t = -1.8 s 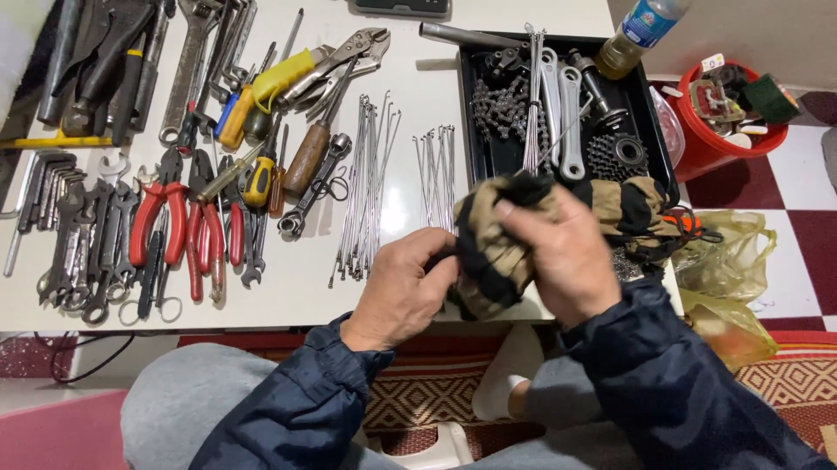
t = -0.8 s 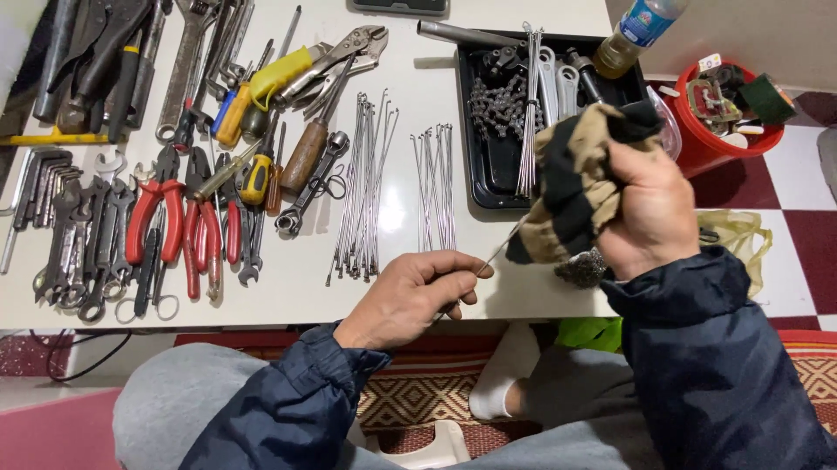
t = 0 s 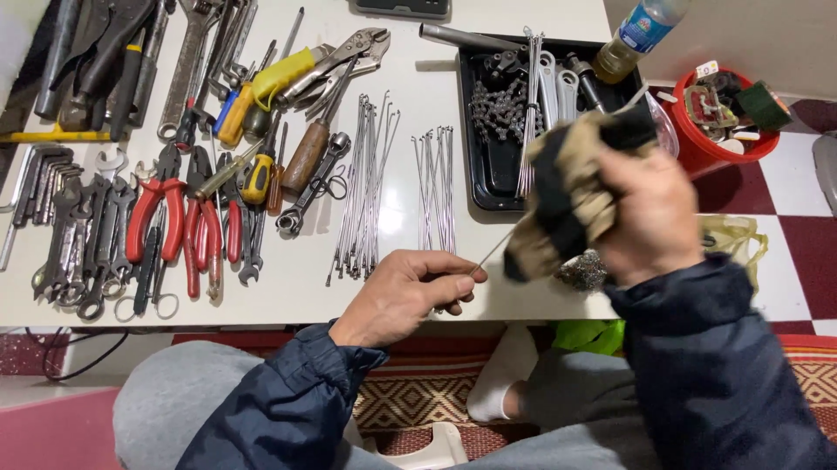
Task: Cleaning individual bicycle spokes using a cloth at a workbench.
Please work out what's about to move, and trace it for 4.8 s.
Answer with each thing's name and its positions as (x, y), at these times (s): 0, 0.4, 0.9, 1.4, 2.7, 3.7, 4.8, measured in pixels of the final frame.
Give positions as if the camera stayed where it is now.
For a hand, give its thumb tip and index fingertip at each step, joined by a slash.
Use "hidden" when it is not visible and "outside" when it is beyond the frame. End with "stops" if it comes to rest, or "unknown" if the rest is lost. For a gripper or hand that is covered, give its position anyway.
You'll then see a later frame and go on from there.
tan and black striped cloth: (573, 189) (494, 249) (464, 276) (456, 269) (553, 239) (537, 247) (552, 208)
thin metal bicycle spoke: (560, 180) (503, 203) (427, 196) (398, 186) (411, 216) hidden hidden
left hand: (469, 280)/(481, 275) (470, 269)/(474, 260) (447, 227)/(448, 219) (445, 221)/(431, 218) (419, 207)/(411, 186) (328, 223)/(327, 226) (469, 273)/(481, 269)
right hand: (580, 131)/(581, 120) (482, 225)/(488, 204) (481, 272)/(462, 279) (473, 262)/(461, 264) (566, 215)/(558, 201) (544, 226)/(535, 206) (569, 150)/(562, 138)

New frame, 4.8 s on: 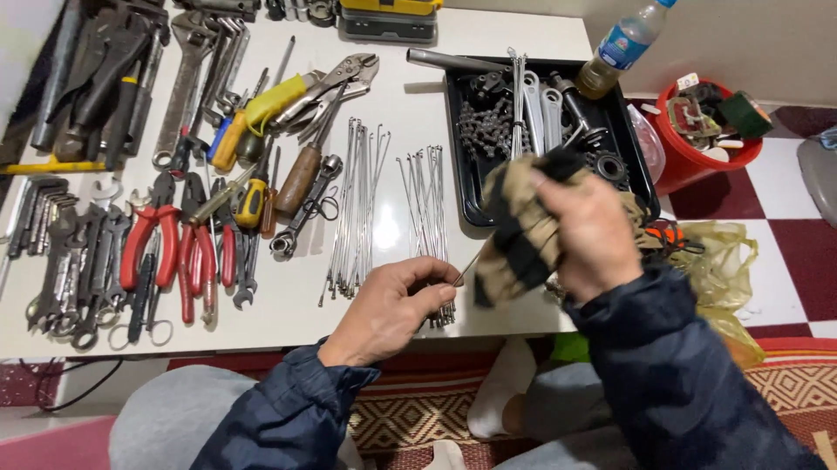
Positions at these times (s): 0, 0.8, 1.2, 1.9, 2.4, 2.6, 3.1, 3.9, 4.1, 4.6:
tan and black striped cloth: (523, 225) (559, 207) (508, 246) (546, 215) (477, 269) (475, 264) (465, 280) (450, 275) (448, 270) (463, 287)
thin metal bicycle spoke: (521, 202) (528, 220) (515, 214) (520, 223) (487, 210) (464, 227) (398, 195) (385, 179) (396, 190) (369, 196)
left hand: (447, 291)/(460, 286) (451, 295)/(457, 292) (444, 293)/(448, 289) (450, 305)/(454, 302) (423, 250)/(426, 242) (465, 229)/(461, 211) (419, 215)/(424, 204) (417, 211)/(418, 205) (431, 220)/(428, 217) (347, 175)/(343, 143)
right hand: (535, 170)/(529, 159) (574, 161)/(578, 148) (524, 216)/(511, 192) (575, 178)/(566, 155) (459, 251)/(462, 245) (474, 255)/(472, 263) (474, 267)/(476, 276) (456, 254)/(463, 273) (455, 245)/(461, 267) (470, 276)/(456, 259)

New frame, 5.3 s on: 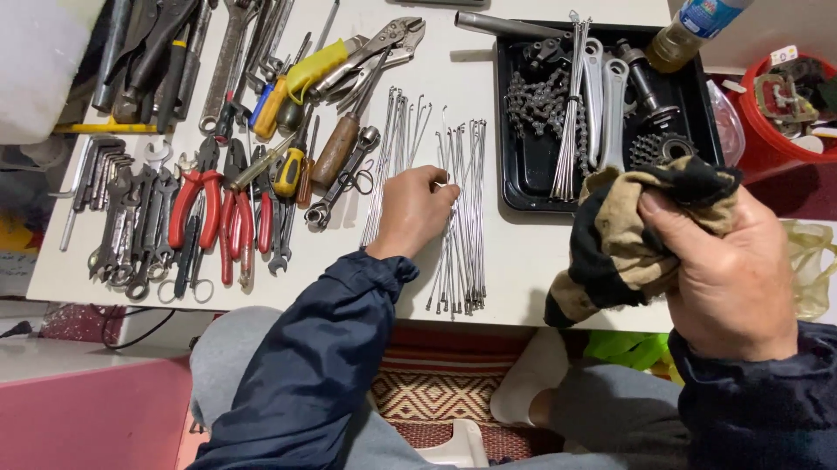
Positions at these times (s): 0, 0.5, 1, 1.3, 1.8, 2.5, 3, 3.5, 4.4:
tan and black striped cloth: (628, 238) (606, 244) (601, 248) (599, 249) (609, 229) (568, 237) (643, 187) (630, 198) (662, 187)
thin metal bicycle spoke: hidden hidden hidden hidden (400, 160) (604, 166) (610, 192) (613, 185) (621, 195)
left hand: (449, 190)/(444, 180) (415, 190)/(402, 191) (385, 202)/(380, 210) (385, 200)/(377, 210) (390, 194)/(391, 197) (517, 237)/(536, 239) (510, 253)/(517, 254) (517, 251)/(520, 248) (518, 264)/(529, 268)
right hand: (655, 206)/(650, 184) (629, 219)/(623, 200) (612, 227)/(609, 208) (613, 226)/(607, 205) (646, 186)/(628, 178) (562, 194)/(568, 180) (677, 124)/(677, 119) (661, 135)/(662, 123) (705, 136)/(695, 119)

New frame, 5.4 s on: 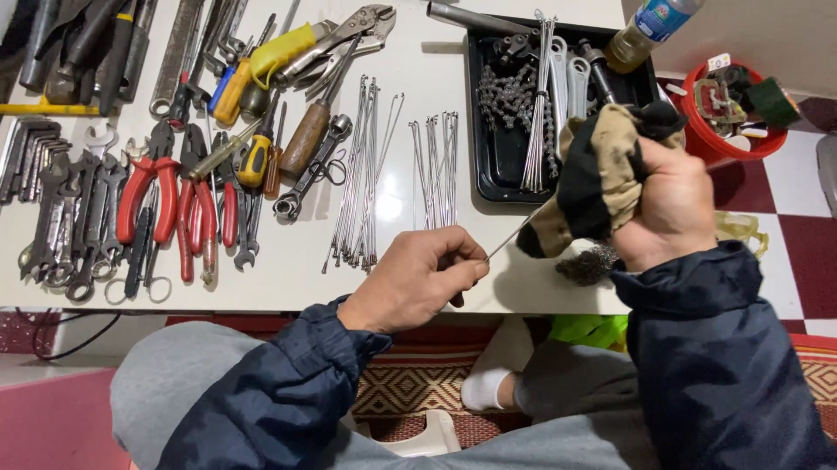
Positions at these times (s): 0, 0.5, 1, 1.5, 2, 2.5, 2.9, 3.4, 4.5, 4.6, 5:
tan and black striped cloth: (595, 179) (496, 240) (476, 250) (465, 248) (466, 265) (461, 262) (506, 254) (581, 225) (560, 234) stops
thin metal bicycle spoke: (569, 189) (533, 159) (448, 185) (406, 154) (385, 153) (387, 156) (362, 170) (410, 210) hidden hidden hidden
left hand: (477, 271)/(481, 273) (462, 246)/(468, 242) (461, 208)/(466, 196) (430, 177)/(425, 177) (400, 160)/(405, 153) (404, 165)/(402, 161) (336, 129)/(337, 119) (413, 182)/(410, 183) (356, 197)/(346, 199) (348, 197)/(344, 205) (334, 201)/(335, 203)
right hand: (628, 130)/(615, 126) (498, 214)/(503, 203) (486, 231)/(470, 235) (475, 234)/(471, 240) (474, 245)/(473, 259) (466, 244)/(468, 255) (508, 238)/(500, 221) (596, 196)/(592, 180) (568, 211)/(567, 196) (567, 212)/(566, 197) (560, 214)/(559, 199)

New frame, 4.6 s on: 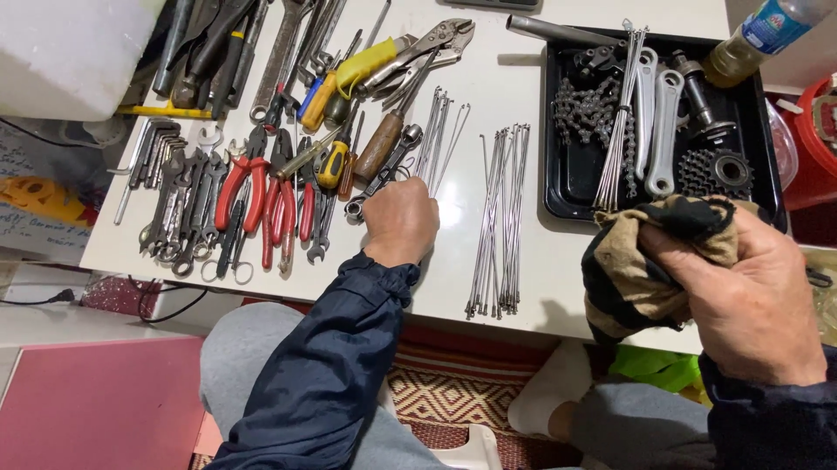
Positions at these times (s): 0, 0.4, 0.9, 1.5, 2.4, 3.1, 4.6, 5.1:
tan and black striped cloth: (643, 264) (644, 263) (671, 238) (585, 241) (597, 242) (595, 241) (594, 248) (567, 262)
thin metal bicycle spoke: hidden hidden (428, 174) (634, 177) (638, 184) (625, 190) (623, 193) (570, 219)
left hand: (419, 202)/(414, 209) (406, 204)/(407, 206) (413, 199)/(406, 205) (564, 231)/(570, 235) (557, 245)/(559, 252) (565, 250)/(574, 258) (553, 267)/(558, 270) (563, 216)/(562, 197)
right hand: (657, 241)/(657, 225) (648, 243)/(648, 227) (723, 188)/(704, 178) (589, 221)/(585, 207) (592, 218)/(606, 192) (598, 217)/(602, 193) (586, 230)/(599, 201) (567, 267)/(566, 215)

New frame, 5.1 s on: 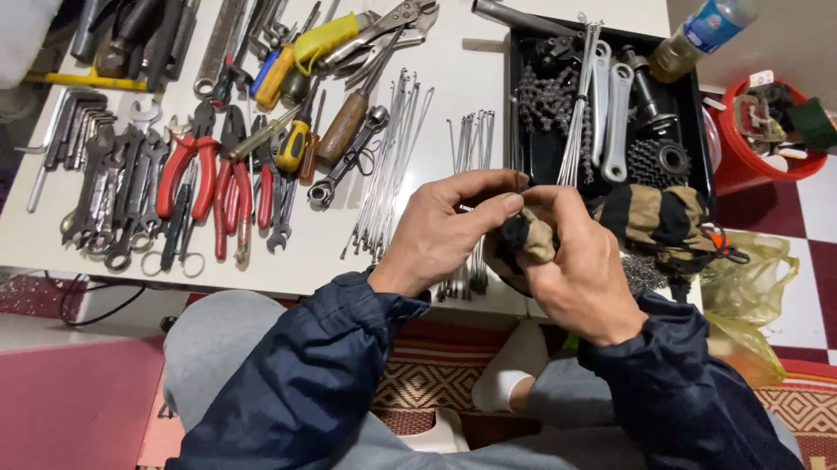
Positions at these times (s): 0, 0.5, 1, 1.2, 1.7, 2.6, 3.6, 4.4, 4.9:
tan and black striped cloth: (523, 245) (503, 268) (513, 248) (508, 261) (507, 244) (531, 251) (556, 225) (548, 230) (541, 236)
thin metal bicycle spoke: (526, 202) (453, 158) (467, 161) (445, 154) (454, 146) (452, 189) hidden hidden hidden
left hand: (520, 199)/(518, 180) (455, 153)/(448, 152) (484, 173)/(474, 173) (450, 141)/(445, 140) (466, 153)/(461, 147) (456, 158)/(451, 151) (374, 188)/(372, 192) (390, 187)/(381, 187) (381, 183)/(378, 189)
right hand: (523, 250)/(521, 198) (521, 267)/(502, 233) (526, 242)/(515, 205) (521, 261)/(508, 222) (519, 240)/(510, 203) (532, 266)/(542, 221) (562, 246)/(561, 178) (561, 251)/(556, 185) (554, 259)/(548, 192)

